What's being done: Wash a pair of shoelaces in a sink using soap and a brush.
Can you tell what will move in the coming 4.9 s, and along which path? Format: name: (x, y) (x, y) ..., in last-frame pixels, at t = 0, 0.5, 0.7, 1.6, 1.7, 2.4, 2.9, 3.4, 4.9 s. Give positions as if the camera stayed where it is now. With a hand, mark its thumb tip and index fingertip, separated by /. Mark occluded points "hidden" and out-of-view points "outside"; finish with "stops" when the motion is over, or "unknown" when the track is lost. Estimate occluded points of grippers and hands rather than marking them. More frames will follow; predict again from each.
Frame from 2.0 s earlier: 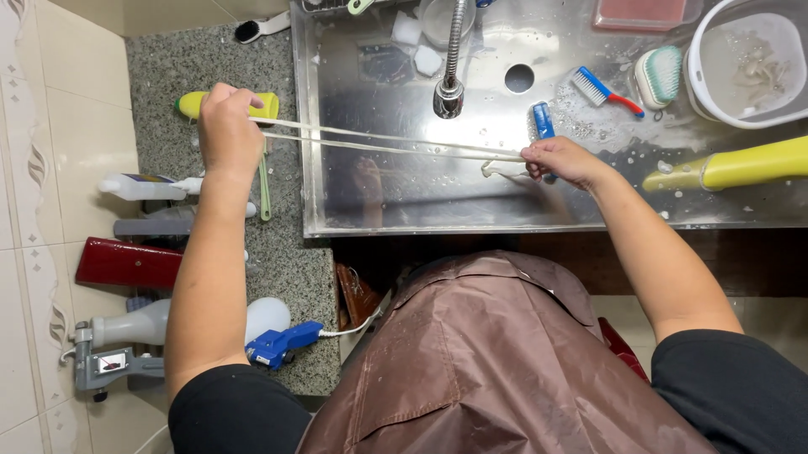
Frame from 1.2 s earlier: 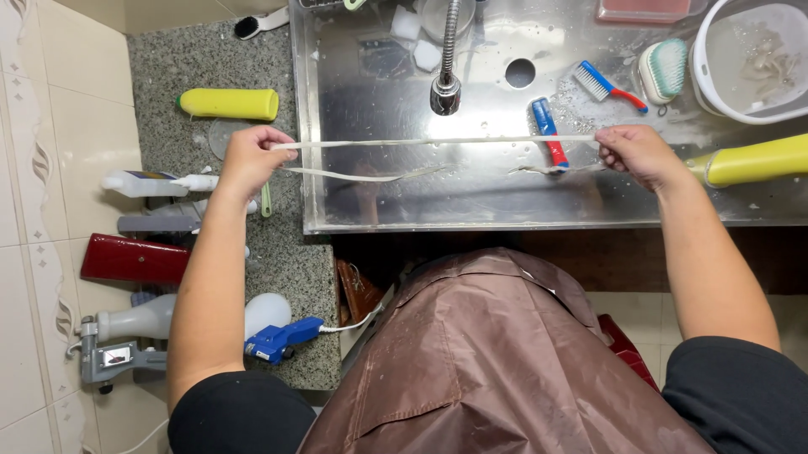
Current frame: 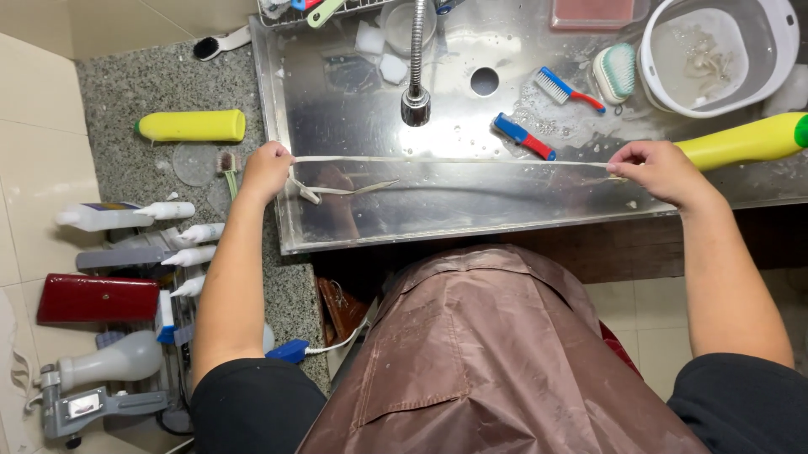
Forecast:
white shoelace: (436, 160) (403, 149) (384, 163) (378, 185) (378, 186) (389, 188) (385, 189) (388, 197) (360, 183)
blue scrub brush with thick red and blue handle: (524, 136) (524, 136) (524, 136) (524, 136) (524, 136) (524, 136) (524, 136) (524, 136) (428, 161)
left hand: (292, 159)/(290, 163) (292, 154)/(288, 156) (297, 158)/(289, 152) (349, 193)/(343, 193) (346, 193)/(339, 194) (367, 205)/(365, 213) (365, 207)/(360, 211) (364, 208)/(359, 210) (394, 194)/(393, 191)
right hand: (612, 169)/(612, 169) (550, 149)/(550, 149) (508, 157)/(501, 150) (437, 180)/(435, 183) (446, 176)/(444, 180) (458, 177)/(459, 170) (458, 168)/(459, 165) (484, 161)/(485, 150) (455, 184)/(440, 173)

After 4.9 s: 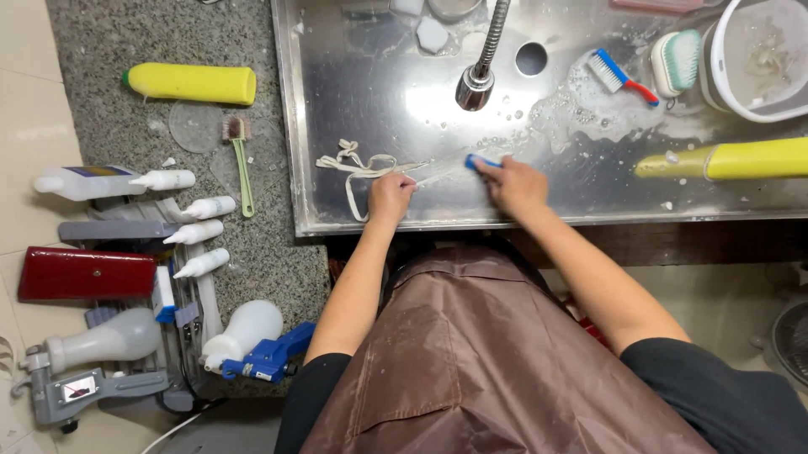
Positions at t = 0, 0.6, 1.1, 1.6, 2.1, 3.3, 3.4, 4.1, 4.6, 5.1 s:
white shoelace: (379, 169) (382, 167) (393, 169) (404, 173) (405, 178) (372, 169) (370, 168) (372, 166) (398, 171) (396, 169)
blue scrub brush with thick red and blue handle: (487, 166) (466, 174) (508, 160) (552, 165) (754, 59) (483, 159) (440, 170) (452, 167) (487, 158) (523, 137)
left hand: (415, 183)/(413, 180) (415, 186)/(413, 182) (413, 185)/(411, 181) (412, 185)/(409, 181) (410, 185)/(408, 181) (407, 182)/(401, 175) (407, 181)/(399, 174) (409, 180)/(397, 174) (405, 180)/(391, 175) (397, 178)/(384, 176)
right hand: (483, 179)/(468, 166) (475, 184)/(466, 170) (511, 166)/(506, 151) (559, 150)/(546, 151) (738, 63)/(763, 51) (473, 171)/(472, 153) (450, 179)/(443, 162) (463, 171)/(459, 156) (497, 162)/(498, 145) (512, 153)/(512, 135)

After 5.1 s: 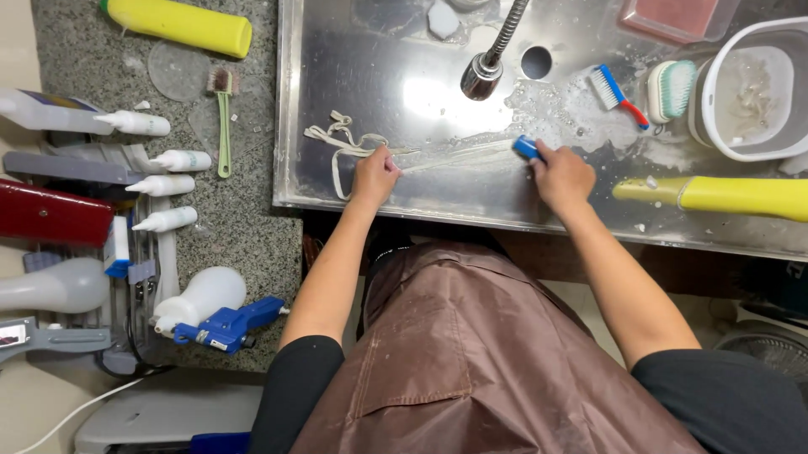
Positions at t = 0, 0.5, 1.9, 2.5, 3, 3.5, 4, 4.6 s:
white shoelace: (401, 164) (394, 168) (377, 158) (360, 151) (390, 156) (553, 158) (506, 179) (551, 169)
blue scrub brush with thick red and blue handle: (533, 153) (438, 172) (549, 191) (403, 145) (446, 167) (597, 154) (536, 170) (494, 172)
left hand: (401, 173)/(388, 168) (443, 178)/(439, 182) (482, 165)/(479, 160) (352, 129)/(341, 111) (332, 135)/(327, 134) (436, 153)/(437, 155) (401, 158)/(403, 160) (409, 188)/(414, 175)
right hand: (519, 167)/(521, 149) (442, 185)/(443, 164) (532, 187)/(531, 184) (396, 156)/(403, 143) (454, 180)/(453, 164) (580, 169)/(592, 155) (535, 186)/(538, 175) (487, 176)/(506, 144)

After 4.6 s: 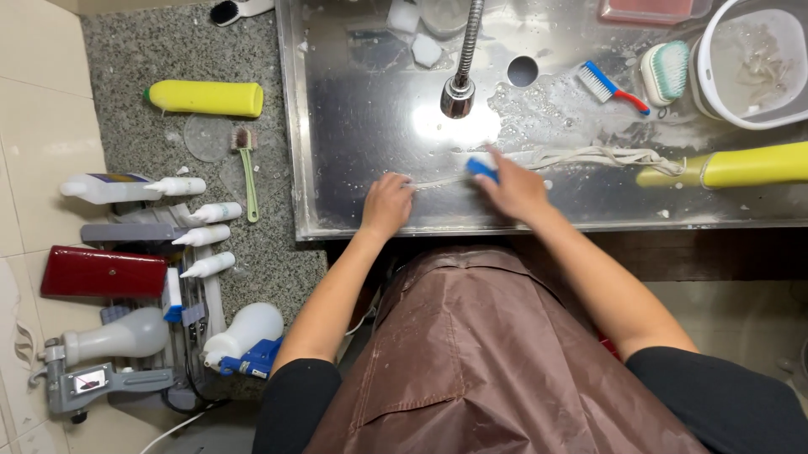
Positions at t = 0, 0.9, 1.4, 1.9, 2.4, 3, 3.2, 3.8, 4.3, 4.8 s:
white shoelace: (543, 161) (544, 161) (545, 155) (539, 159) (542, 152) (534, 155) (540, 153) (546, 156) (519, 159) (536, 158)
blue scrub brush with thick red and blue handle: (486, 173) (453, 173) (445, 178) (434, 178) (474, 159) (443, 174) (484, 158) (487, 166) (453, 172) (489, 166)
left hand: (409, 201)/(412, 189) (415, 220)/(401, 186) (411, 204)/(412, 188) (407, 185)/(410, 182) (405, 187)/(401, 180) (399, 190)/(396, 184) (385, 187)/(382, 181) (367, 185)/(366, 182) (424, 201)/(415, 178) (428, 205)/(405, 177)
right hand: (479, 178)/(493, 144) (458, 178)/(461, 163) (453, 184)/(447, 168) (442, 183)/(431, 174) (468, 174)/(459, 165) (455, 181)/(446, 169) (483, 173)/(477, 161) (490, 177)/(478, 168) (461, 178)/(456, 168) (485, 175)/(481, 163)

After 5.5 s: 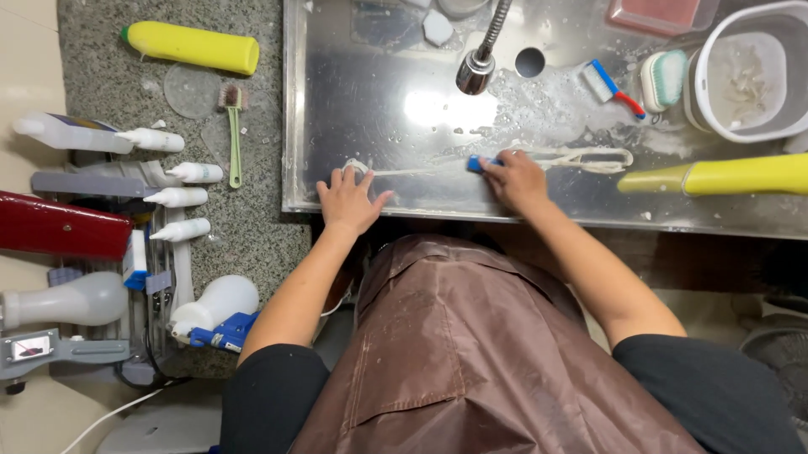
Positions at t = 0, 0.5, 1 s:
left hand: (389, 193)/(367, 170) (411, 173)/(408, 173) (410, 172)/(407, 174)

